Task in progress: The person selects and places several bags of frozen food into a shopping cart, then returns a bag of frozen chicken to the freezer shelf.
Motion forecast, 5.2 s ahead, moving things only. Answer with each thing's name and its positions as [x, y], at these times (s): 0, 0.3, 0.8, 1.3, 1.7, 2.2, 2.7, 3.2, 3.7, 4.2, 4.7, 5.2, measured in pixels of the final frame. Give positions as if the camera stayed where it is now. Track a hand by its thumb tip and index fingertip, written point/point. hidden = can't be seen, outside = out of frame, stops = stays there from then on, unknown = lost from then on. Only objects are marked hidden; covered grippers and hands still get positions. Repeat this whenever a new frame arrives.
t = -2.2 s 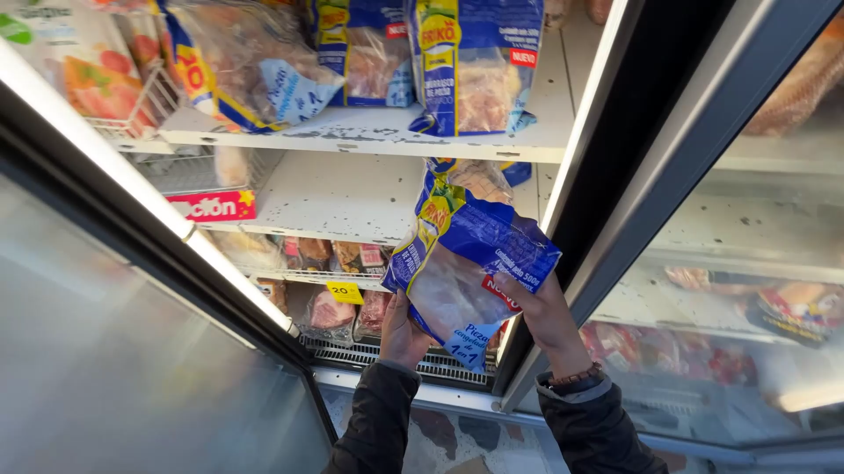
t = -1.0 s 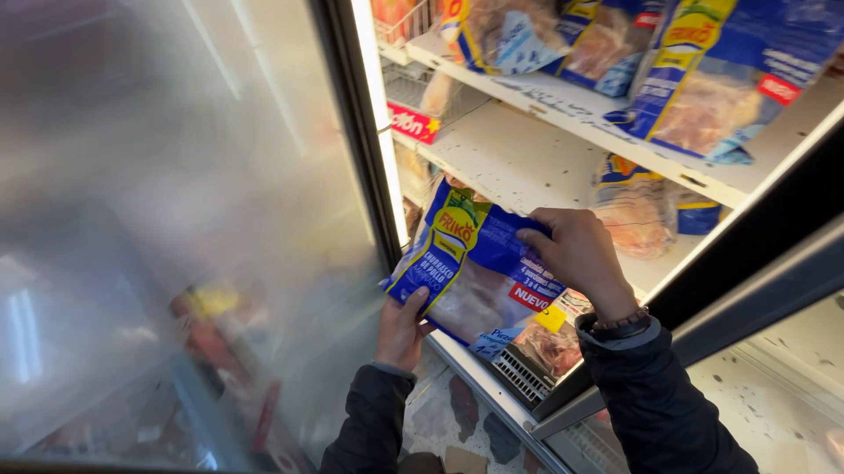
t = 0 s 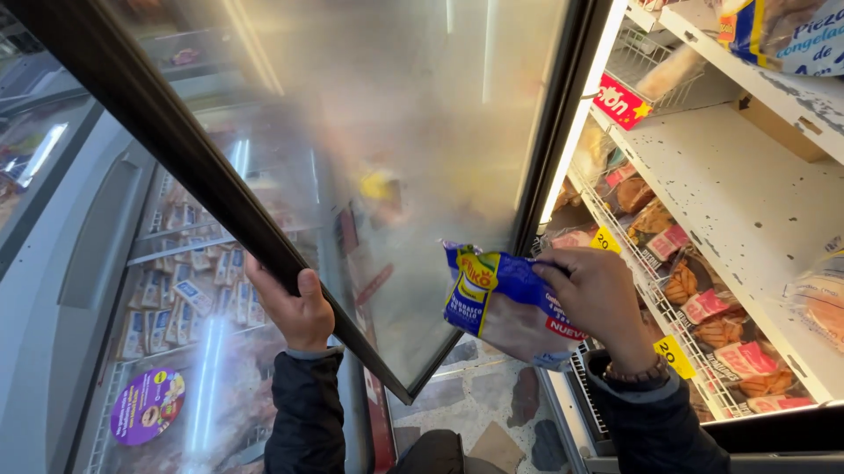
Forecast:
blue Friko frozen chicken bag: [512, 303] [505, 323] [506, 431] outside outside outside outside outside outside outside outside outside
fogged glass freezer door: [363, 158] [357, 159] [402, 195] [473, 221] [551, 224] [606, 191] [641, 154] [683, 149] [708, 160] [713, 171] [714, 177] [664, 230]
left hand: [297, 269]/[248, 235] [300, 276]/[263, 250] [254, 275]/[288, 290] [391, 326]/[380, 361] [512, 380]/[484, 421] [664, 409]/[621, 442] [807, 418]/[743, 436] outside/[809, 427] outside/[841, 422] outside/[833, 425] outside/[832, 430] [774, 390]/[820, 389]
right hand: [538, 269]/[529, 260] [536, 298]/[531, 288] [551, 416]/[549, 408] outside outside outside outside outside outside outside outside outside

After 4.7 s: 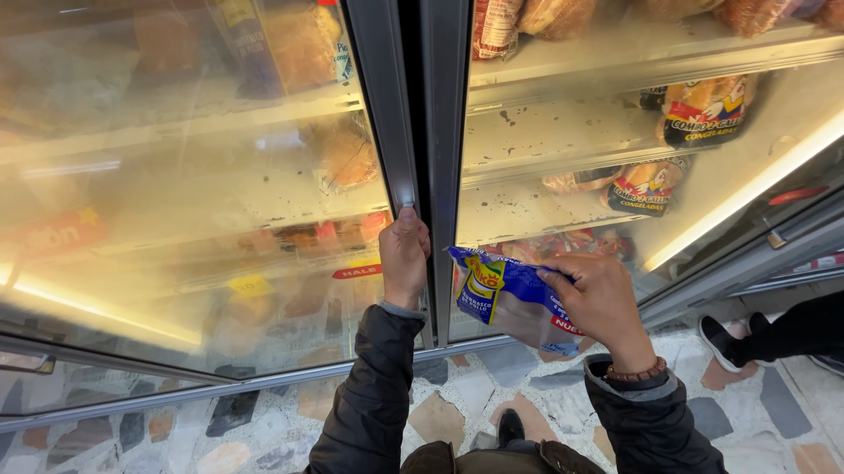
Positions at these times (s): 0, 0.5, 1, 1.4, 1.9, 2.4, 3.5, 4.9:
blue Friko frozen chicken bag: [514, 298] [477, 315] [457, 336] [496, 369] outside outside outside hidden
fogged glass freezer door: [204, 191] [246, 243] [246, 243] [246, 243] [246, 243] [246, 243] hidden hidden
left hand: [403, 211]/[424, 247] [393, 296]/[395, 255] [422, 350]/[414, 330] [488, 402]/[498, 401] outside outside outside unknown
right hand: [544, 268]/[535, 262] [502, 283]/[490, 285] [472, 303]/[461, 311] [515, 328]/[503, 321] outside outside outside unknown

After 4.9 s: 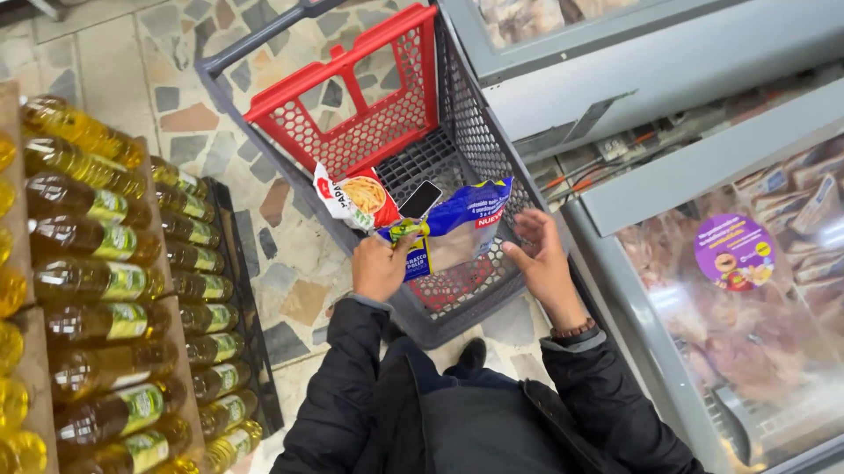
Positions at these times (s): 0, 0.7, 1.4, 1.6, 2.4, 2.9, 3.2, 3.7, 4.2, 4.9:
blue Friko frozen chicken bag: [451, 230] [481, 219] [486, 248] [483, 249] [481, 237] stops
left hand: [412, 230]/[396, 250] [465, 202]/[446, 212] [491, 226]/[482, 229] [491, 225]/[483, 227] [457, 223]/[454, 212] [411, 223]/[410, 218] [407, 213]/[409, 210] [405, 189]/[410, 187] [380, 173]/[383, 171] [367, 165]/[371, 165]
right hand: [502, 244]/[525, 211] [501, 253]/[505, 252] [488, 282]/[488, 286] [490, 280]/[489, 289] [487, 277]/[492, 280] [486, 280]/[489, 273] [484, 284]/[490, 279] [402, 228]/[412, 223] [334, 209]/[333, 197] [351, 206]/[354, 201]

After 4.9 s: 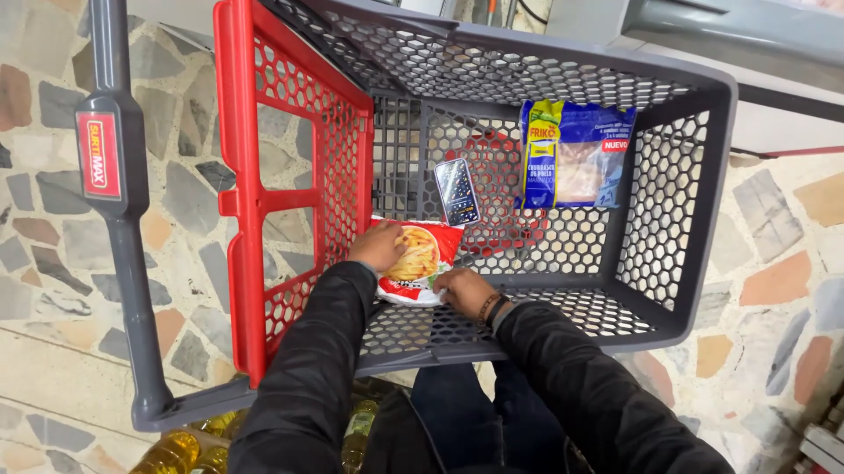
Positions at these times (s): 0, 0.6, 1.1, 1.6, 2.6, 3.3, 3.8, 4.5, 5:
white and red frozen fries bag: [415, 261] [426, 249] [447, 263] [471, 275] outside hidden hidden outside hidden
left hand: [404, 246]/[401, 237] [416, 262]/[418, 252] [436, 260]/[428, 253] [468, 261]/[451, 268] outside unknown
right hand: [441, 299]/[437, 291] [453, 264]/[450, 261] [565, 285]/[575, 254] [691, 375]/[705, 350] outside unknown

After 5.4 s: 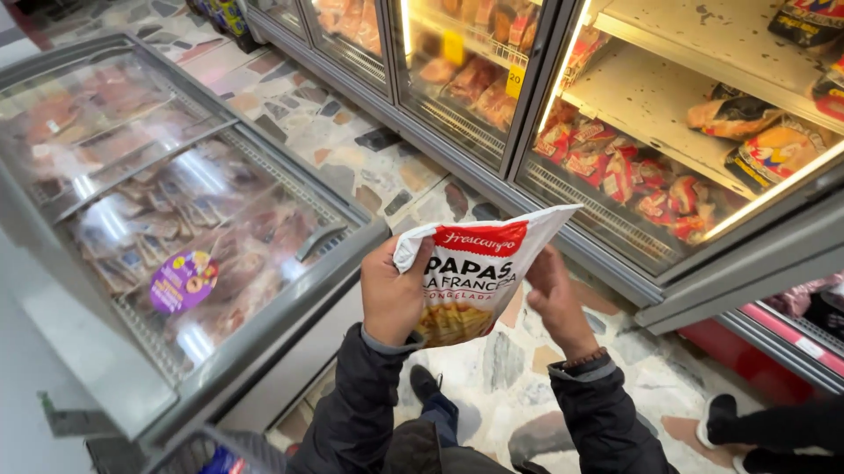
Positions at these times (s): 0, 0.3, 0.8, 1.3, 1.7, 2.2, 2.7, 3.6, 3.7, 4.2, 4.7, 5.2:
white and red frozen fries bag: [472, 276] [454, 157] [441, 40] outside [387, 9] outside outside outside outside outside outside outside
left hand: [434, 229]/[439, 243] [414, 84]/[421, 99] outside outside [347, 32]/[345, 43] [318, 4]/[326, 4] outside outside outside outside outside outside
right hand: [522, 296]/[522, 228] [464, 240]/[478, 172] [460, 137]/[465, 112] [482, 17]/[480, 8] outside outside outside outside outside outside outside outside

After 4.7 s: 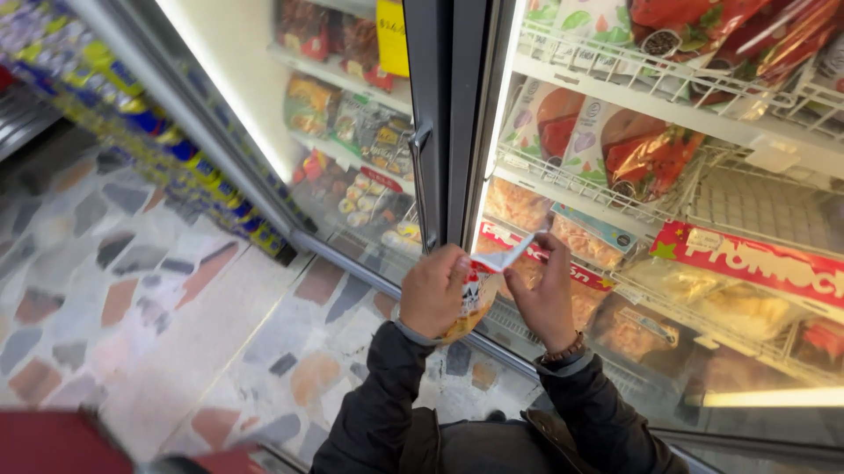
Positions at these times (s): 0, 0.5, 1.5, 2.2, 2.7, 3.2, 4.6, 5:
white and red frozen fries bag: [477, 287] [410, 271] [433, 311] [410, 306] [405, 341] [384, 406] [140, 430] [118, 435]
clear glass freezer door: [316, 125] [316, 125] [315, 68] [290, 65] [263, 109] [245, 189] [75, 278] [28, 290]
left hand: [468, 255]/[466, 269] [409, 222]/[413, 238] [436, 182]/[418, 191] [397, 212]/[385, 219] [359, 248]/[347, 258] [288, 300]/[274, 313] outside outside
right hand: [505, 271]/[538, 235] [439, 243]/[446, 249] [475, 271]/[470, 292] [438, 268]/[436, 286] [430, 300]/[433, 314] [392, 353]/[401, 368] [120, 384]/[141, 386] [99, 383]/[118, 388]

